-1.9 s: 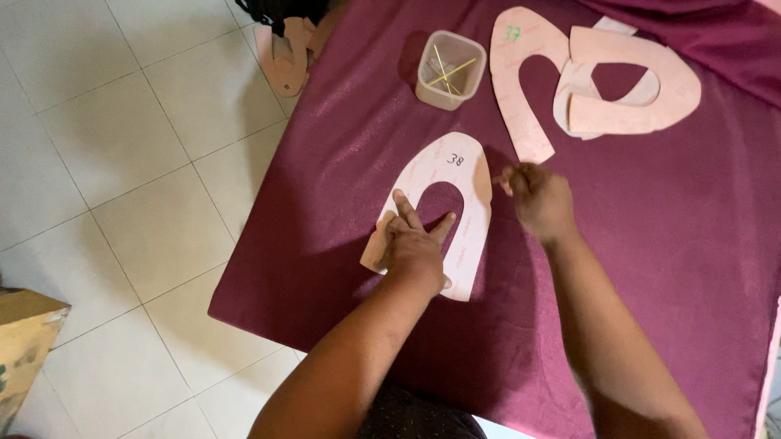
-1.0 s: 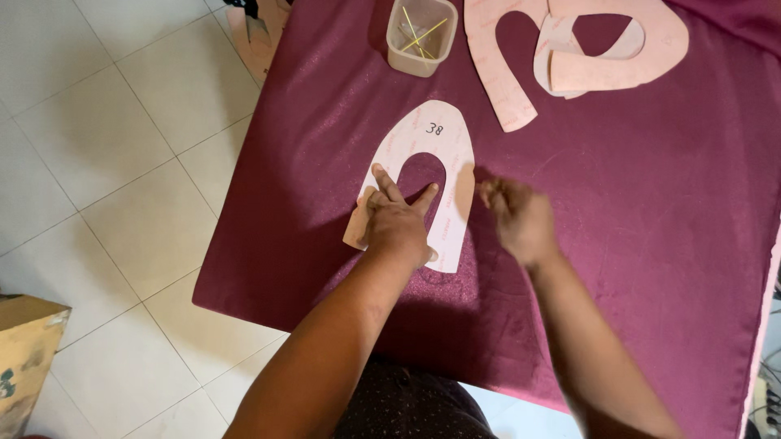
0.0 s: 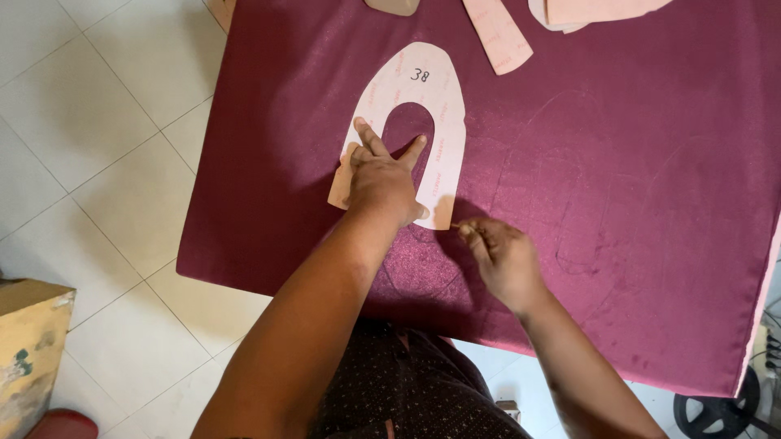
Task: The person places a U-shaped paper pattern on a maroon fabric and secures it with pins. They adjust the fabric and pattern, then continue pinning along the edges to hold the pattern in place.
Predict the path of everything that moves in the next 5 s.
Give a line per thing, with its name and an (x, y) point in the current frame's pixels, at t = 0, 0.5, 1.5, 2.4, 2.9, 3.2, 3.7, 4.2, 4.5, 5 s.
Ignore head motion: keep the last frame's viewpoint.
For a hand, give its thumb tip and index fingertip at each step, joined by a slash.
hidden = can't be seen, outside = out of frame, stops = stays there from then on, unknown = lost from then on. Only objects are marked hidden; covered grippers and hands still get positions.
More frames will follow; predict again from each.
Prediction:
thin yellow marking stick: (459, 226) (470, 130) (454, 231) (426, 226) (440, 224) (451, 226) (423, 223) (426, 201) (418, 213) (437, 143)
left hand: (420, 218)/(422, 132) (421, 217)/(422, 131) (419, 219)/(423, 131) (405, 208)/(419, 134) (405, 207)/(419, 133) (397, 202)/(417, 132) (408, 204)/(379, 117) (350, 165)/(364, 125) (351, 163)/(366, 129) (357, 167)/(370, 135)
right hand: (467, 228)/(466, 227) (472, 96)/(476, 106) (458, 236)/(458, 229) (436, 229)/(436, 221) (438, 228)/(443, 222) (456, 235)/(456, 228) (431, 228)/(431, 221) (428, 192)/(431, 190) (426, 212)/(427, 204) (441, 143)/(445, 140)

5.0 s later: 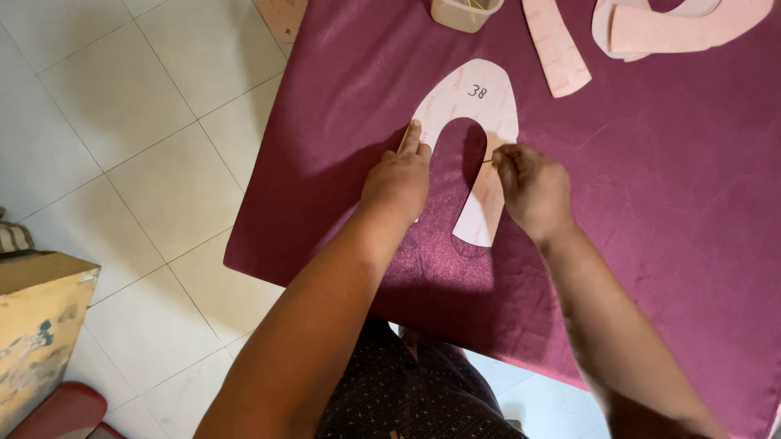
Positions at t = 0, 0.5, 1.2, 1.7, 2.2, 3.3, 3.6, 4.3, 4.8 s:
thin yellow marking stick: (489, 161) (493, 151) (488, 114) (450, 129) (438, 170) (426, 217) (424, 222) (386, 209) (420, 217)
left hand: (406, 177)/(420, 147) (402, 178)/(422, 147) (403, 176)/(419, 144) (403, 180)/(421, 143) (402, 176)/(422, 138) (401, 167)/(418, 148) (390, 169)/(418, 145) (387, 190)/(417, 139) (388, 189)/(420, 141)
right hand: (494, 162)/(497, 159) (494, 152)/(499, 155) (489, 106)/(489, 108) (462, 124)/(458, 126) (456, 161)/(449, 160) (435, 221)/(436, 216) (436, 231)/(435, 223) (399, 216)/(396, 206) (423, 225)/(425, 216)

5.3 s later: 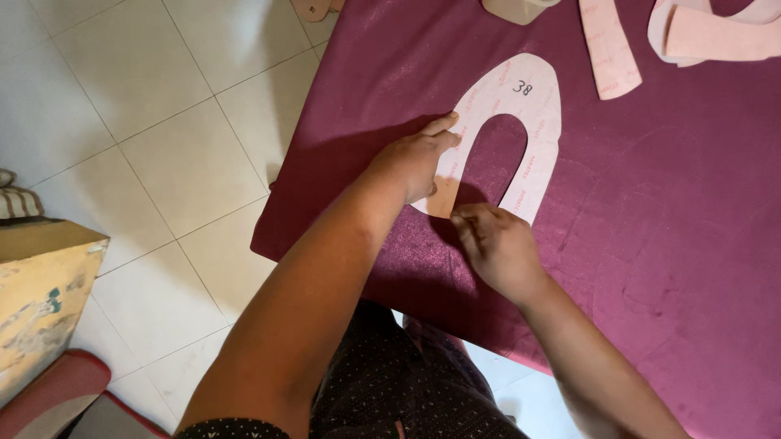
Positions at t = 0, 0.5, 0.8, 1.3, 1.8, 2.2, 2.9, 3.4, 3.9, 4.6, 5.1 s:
U-shaped paper pattern marked 38: (511, 104) (512, 104) (512, 104) (513, 103) (512, 102) (512, 102) (515, 100) (518, 102) (524, 108) (530, 118) (530, 118)
thin yellow marking stick: (450, 217) (454, 220) (466, 188) (461, 226) (415, 193) (424, 178) (537, 48) (566, 132) (532, 252) (536, 233) (526, 295)
left hand: (419, 184)/(456, 136) (408, 171)/(457, 139) (414, 178)/(455, 140) (432, 174)/(456, 141) (471, 217)/(460, 195) (461, 223)/(456, 190) (484, 226)/(459, 146) (484, 225)/(464, 149) (479, 226)/(462, 164) (385, 277)/(382, 247) (343, 235)/(344, 220)
right hand: (454, 222)/(457, 216) (466, 227)/(467, 218) (480, 186)/(478, 177) (474, 232)/(472, 226) (430, 192)/(423, 183) (437, 173)/(436, 171) (535, 25)/(538, 21) (577, 113)/(571, 120) (552, 247)/(542, 254) (515, 237)/(532, 212) (520, 297)/(524, 282)

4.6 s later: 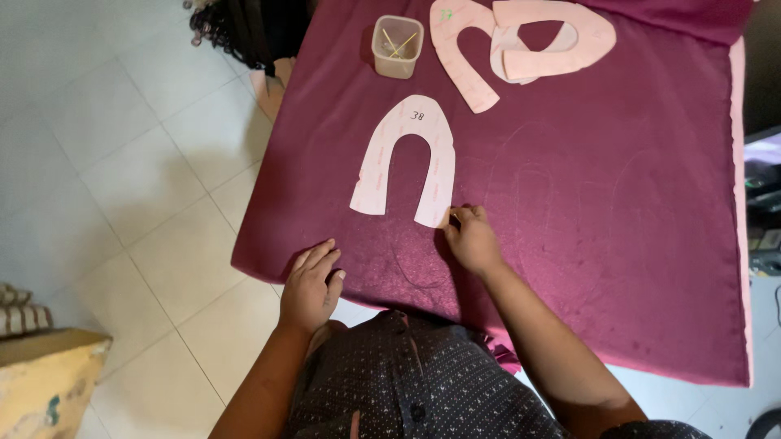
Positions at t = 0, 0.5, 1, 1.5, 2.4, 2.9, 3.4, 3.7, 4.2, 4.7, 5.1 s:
U-shaped paper pattern marked 38: (414, 126) (414, 126) (414, 126) (414, 126) (414, 126) (414, 126) (414, 126) (414, 126) (414, 126) (414, 119) (393, 149)
thin yellow marking stick: (454, 213) (465, 269) (458, 309) (450, 301) (446, 301) (447, 306) (446, 302) (444, 302) (515, 300) (458, 142) (439, 143)
left hand: (341, 271)/(337, 250) (303, 244)/(305, 236) (303, 215)/(299, 231) (302, 220)/(288, 230) (300, 220)/(287, 232) (299, 221)/(288, 230) (300, 220)/(287, 231) (299, 221)/(287, 231) (312, 222)/(303, 219) (333, 207)/(335, 174) (336, 212)/(327, 170)
right hand: (437, 219)/(447, 200) (459, 270)/(463, 261) (454, 306)/(446, 306) (439, 297)/(445, 295) (434, 295)/(435, 290) (433, 299)/(434, 296) (434, 296)/(436, 295) (435, 296)/(436, 292) (500, 287)/(502, 288) (446, 127)/(448, 127) (434, 137)/(435, 142)

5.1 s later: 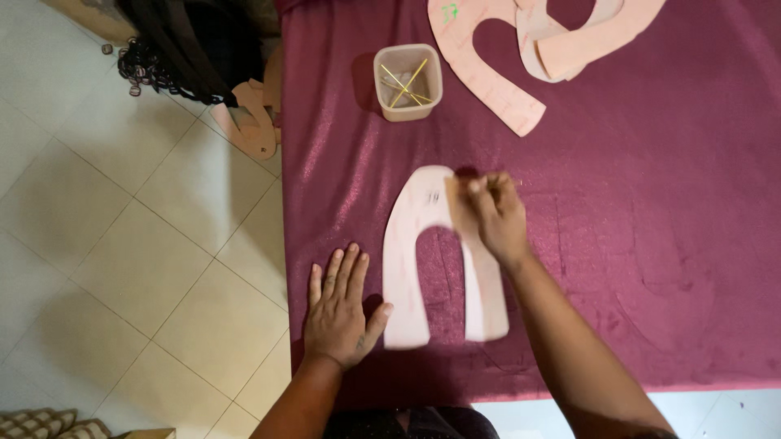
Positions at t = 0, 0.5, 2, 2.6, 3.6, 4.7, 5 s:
U-shaped paper pattern marked 38: (434, 213) (419, 247) (420, 247) (420, 248) (420, 244) (363, 313) (339, 292)
thin yellow marking stick: (483, 184) (483, 135) (481, 136) (483, 138) (482, 312) (426, 283) (473, 286)
left hand: (386, 303)/(359, 253) (389, 309)/(373, 261) (388, 309)/(372, 261) (389, 309)/(373, 261) (389, 309)/(375, 256) (293, 338)/(290, 310) (337, 373)/(307, 330)
right hand: (476, 179)/(476, 182) (471, 135)/(473, 131) (466, 135)/(465, 135) (468, 135)/(468, 135) (463, 316)/(462, 313) (418, 284)/(410, 269) (463, 295)/(468, 270)

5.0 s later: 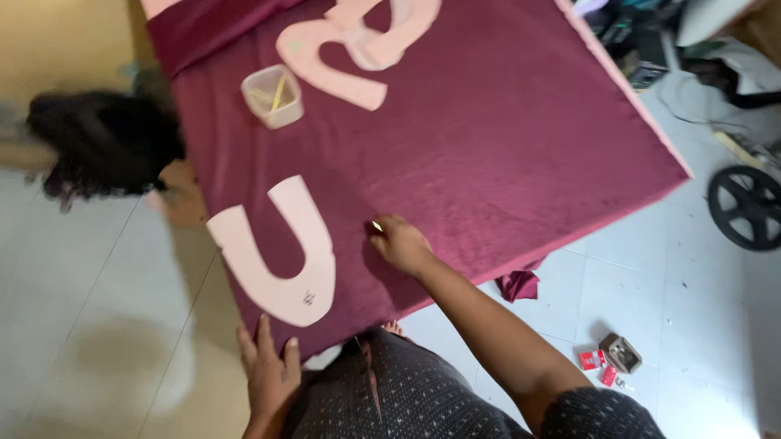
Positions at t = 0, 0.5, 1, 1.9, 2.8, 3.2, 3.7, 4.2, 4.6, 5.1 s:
thin yellow marking stick: (377, 227) (540, 326) (659, 238) (681, 189) (688, 149) (663, 159) (641, 158) (563, 91) (500, 31) outside
maroon fabric: (409, 152) (393, 174) (404, 157) (424, 142) (439, 151) (442, 152) (460, 127) (450, 136) (426, 136) (431, 127)
left hand: (294, 339)/(259, 316) (323, 338)/(310, 303) unknown
right hand: (370, 235)/(371, 218) (525, 321)/(520, 319) (642, 231)/(641, 228) (655, 180)/(655, 195) (672, 141)/(678, 151) (661, 156)/(659, 163) (645, 157)/(648, 161) (571, 100)/(553, 87) (499, 39)/(488, 31) outside

